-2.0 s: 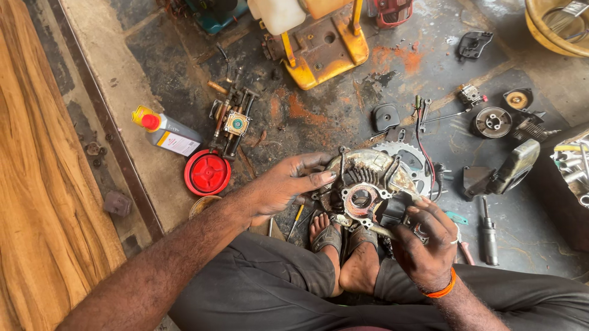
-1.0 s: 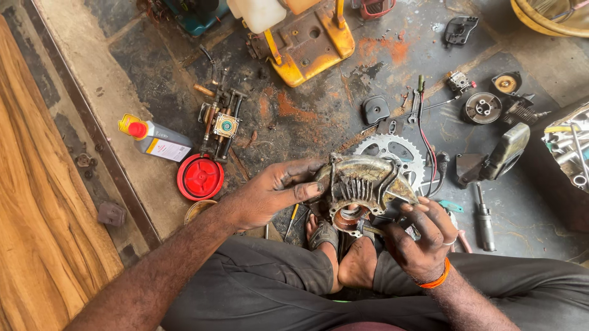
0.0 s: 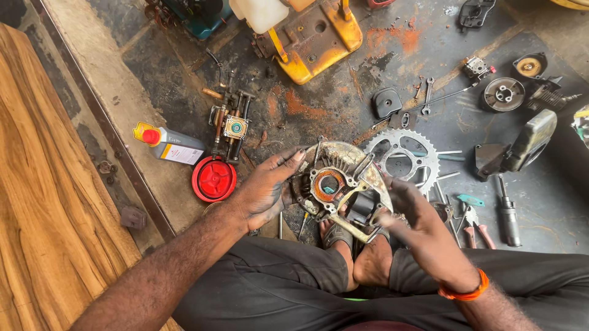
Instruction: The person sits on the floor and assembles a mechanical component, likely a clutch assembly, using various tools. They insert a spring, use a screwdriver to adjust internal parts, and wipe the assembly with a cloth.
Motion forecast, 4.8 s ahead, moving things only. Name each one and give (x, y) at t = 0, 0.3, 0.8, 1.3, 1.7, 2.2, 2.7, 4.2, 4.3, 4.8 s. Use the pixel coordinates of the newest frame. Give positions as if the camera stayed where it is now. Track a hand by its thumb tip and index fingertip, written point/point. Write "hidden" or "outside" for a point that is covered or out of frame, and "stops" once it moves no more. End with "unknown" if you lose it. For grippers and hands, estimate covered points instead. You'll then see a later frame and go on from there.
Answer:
metal engine crankcase housing: (342, 188) (367, 179) (407, 146) (406, 151) (397, 146) (392, 167) (418, 166) (410, 149) (417, 152) (420, 159)
dirty blue rag: hidden (423, 216) (423, 216) (423, 216) (406, 213) (408, 243) (407, 280) (442, 211) (448, 212) (507, 209)
left hand: (296, 155)/(310, 154) (309, 154)/(320, 150) (414, 145)/(404, 122) (401, 131)/(401, 127) (381, 129)/(387, 129) (373, 138)/(381, 149) (399, 130)/(404, 143) (390, 144)/(394, 140) (398, 150)/(401, 146) (383, 150)/(393, 152)
right hand: (384, 212)/(385, 182) (398, 200)/(403, 165) (427, 171)/(408, 160) (459, 144)/(467, 131) (411, 229)/(409, 213) (405, 220)/(412, 206) (390, 257)/(412, 256) (444, 189)/(444, 186) (446, 191)/(447, 187) (510, 186)/(493, 185)

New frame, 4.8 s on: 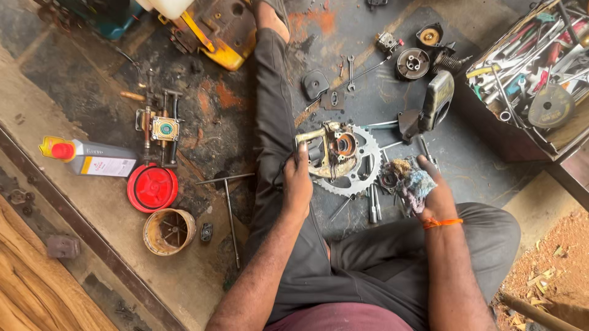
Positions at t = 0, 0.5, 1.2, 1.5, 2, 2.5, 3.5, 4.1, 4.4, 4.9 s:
metal engine crankcase housing: (333, 153) (345, 154) stops
dirty blue rag: (412, 184) (415, 187) (400, 185) (421, 153) (373, 205) (387, 184) (458, 162) (471, 161) stops
left hand: (301, 148)/(315, 148) (314, 153)/(329, 158) (366, 183)/(408, 172) (338, 190)/(393, 181) (346, 150)/(385, 159) (356, 163)/(387, 150) (322, 183)/(332, 182) (324, 180)/(333, 181) (323, 177)/(333, 180) (323, 179)/(331, 185)
right hand: (419, 159)/(407, 160) (424, 159)/(408, 161) (384, 185)/(387, 166) (410, 150)/(409, 136) (358, 206)/(362, 181) (410, 181)/(397, 168) (474, 167)/(490, 156) (383, 178)/(383, 161) (370, 179)/(371, 158) (416, 173)/(412, 169)

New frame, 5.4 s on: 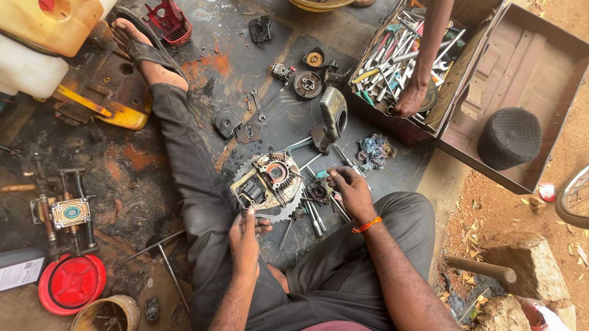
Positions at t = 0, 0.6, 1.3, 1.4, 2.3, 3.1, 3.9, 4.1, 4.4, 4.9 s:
left hand: (249, 210)/(261, 214) (251, 209)/(262, 214) (252, 205)/(263, 210) (253, 205)/(263, 211) (251, 206)/(262, 211) (253, 205)/(264, 210) (342, 181)/(337, 180) (365, 123)/(358, 125) (391, 68)/(383, 69) (376, 88)/(373, 88)
right hand: (333, 173)/(328, 172) (340, 169)/(334, 170) (360, 156)/(353, 158) (360, 157)/(353, 159) (352, 159)/(344, 162) (353, 160)/(346, 162) (413, 183)/(425, 200) (410, 182)/(422, 196) (412, 186)/(424, 198) (416, 194)/(430, 210)

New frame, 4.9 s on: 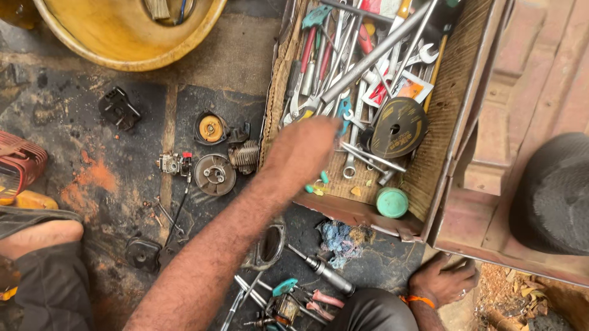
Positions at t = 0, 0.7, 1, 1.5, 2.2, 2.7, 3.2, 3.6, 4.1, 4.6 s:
round abrasive cutting disc: (399, 128) (399, 128) (413, 119) (332, 112) (356, 186) (347, 218) stops
left hand: (332, 133)/(330, 127) (346, 129)/(338, 111) (412, 127)/(384, 85) (326, 123)/(310, 106) (358, 192)/(341, 166) outside outside outside outside outside
right hand: (449, 247)/(475, 260) (451, 245)/(477, 258) (445, 241)/(472, 252) (447, 240)/(475, 252) (449, 241)/(477, 255) (443, 227)/(474, 245) (480, 325)/(454, 289) outside/(460, 321) outside/(349, 303) (344, 304)/(327, 268)

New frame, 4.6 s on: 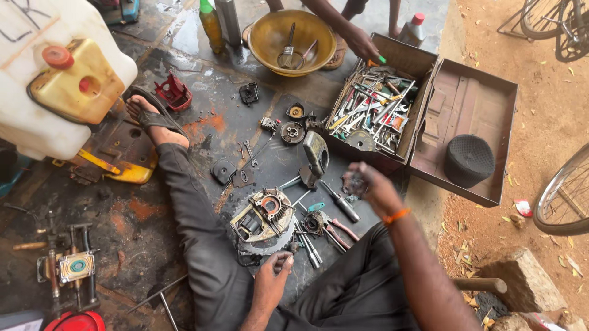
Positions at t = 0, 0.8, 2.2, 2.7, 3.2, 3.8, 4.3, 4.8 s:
small green utility knife: (381, 60) (381, 60) (381, 60) (381, 60) (381, 60) (331, 126) (238, 263) outside
left hand: (292, 261)/(291, 258) (295, 260)/(293, 256) (295, 257)/(294, 253) (289, 267)/(287, 262) (228, 257)/(214, 250) (229, 242)/(223, 236) (262, 257)/(259, 245) (280, 288)/(282, 287)
right hand: (362, 169)/(349, 170) (380, 113)/(365, 121) (374, 180)/(365, 184) (372, 172)/(360, 177) (361, 134)/(350, 136) (371, 120)/(374, 118) (357, 205)/(355, 204) (297, 294)/(293, 291)

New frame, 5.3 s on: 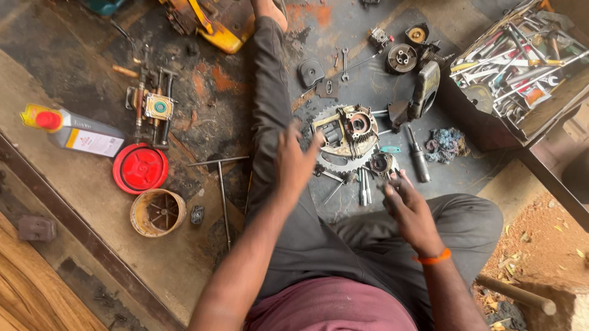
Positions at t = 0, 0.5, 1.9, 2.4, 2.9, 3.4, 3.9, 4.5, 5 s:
metal engine crankcase housing: (345, 131) (353, 145) (359, 178) (359, 177) (354, 178) stops
small green utility knife: (394, 184) (392, 172) (377, 180) (376, 178) (367, 182) (396, 187) (371, 175) (378, 189) (373, 205)
left hand: (326, 143)/(310, 134) (340, 148)/(325, 153) (350, 163)/(346, 162) (348, 164)/(345, 161) (346, 165)/(345, 161) (361, 166)/(355, 163) (361, 161)/(354, 160) (367, 162)/(358, 158) (366, 162)/(357, 160)
right hand: (386, 190)/(379, 192) (392, 175)/(386, 176) (375, 181)/(374, 179) (374, 180)/(374, 179) (363, 188)/(369, 193) (387, 190)/(389, 184) (367, 179)/(368, 168) (374, 198)/(372, 190) (370, 209)/(370, 202)

